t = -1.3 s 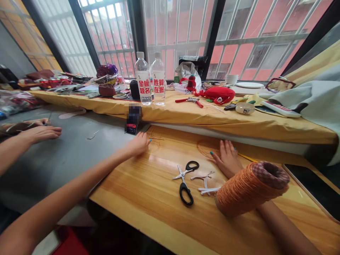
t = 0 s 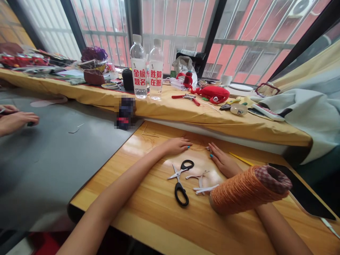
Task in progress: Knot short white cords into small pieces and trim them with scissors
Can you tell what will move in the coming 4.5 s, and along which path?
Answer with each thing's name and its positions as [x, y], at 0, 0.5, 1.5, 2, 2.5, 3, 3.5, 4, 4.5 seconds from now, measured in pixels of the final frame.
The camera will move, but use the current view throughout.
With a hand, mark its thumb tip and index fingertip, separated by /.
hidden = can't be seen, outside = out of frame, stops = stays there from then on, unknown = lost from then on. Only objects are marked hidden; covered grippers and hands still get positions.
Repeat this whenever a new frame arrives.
black-handled scissors: [178, 176] [178, 176] [178, 176] [178, 176] [178, 176] [178, 176] [178, 176] [182, 178] [203, 245]
bunch of short white cords: [201, 184] [201, 184] [201, 184] [210, 184] [171, 167] [160, 164] [159, 155] [148, 156] [148, 156]
left hand: [189, 148]/[194, 144] [198, 151]/[201, 146] [191, 144]/[190, 145] [208, 192]/[214, 189] [171, 164]/[178, 161] [149, 134]/[148, 124] [158, 159]/[163, 148] [173, 175]/[172, 171] [180, 201]/[179, 210]
right hand: [212, 155]/[209, 145] [211, 155]/[207, 147] [212, 152]/[216, 140] [212, 153]/[216, 141] [211, 155]/[215, 141] [211, 154]/[215, 141] [212, 152]/[217, 141] [238, 160]/[240, 150] outside

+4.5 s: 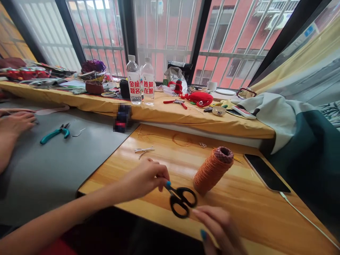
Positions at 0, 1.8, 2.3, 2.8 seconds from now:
black-handled scissors: [177, 196] [214, 195] [207, 191] [219, 174]
orange cord spool: [213, 171] [213, 171] [213, 171] [218, 154]
right hand: [209, 224]/[202, 207] [201, 187]/[213, 183] [195, 184]/[206, 179] [207, 169]/[212, 162]

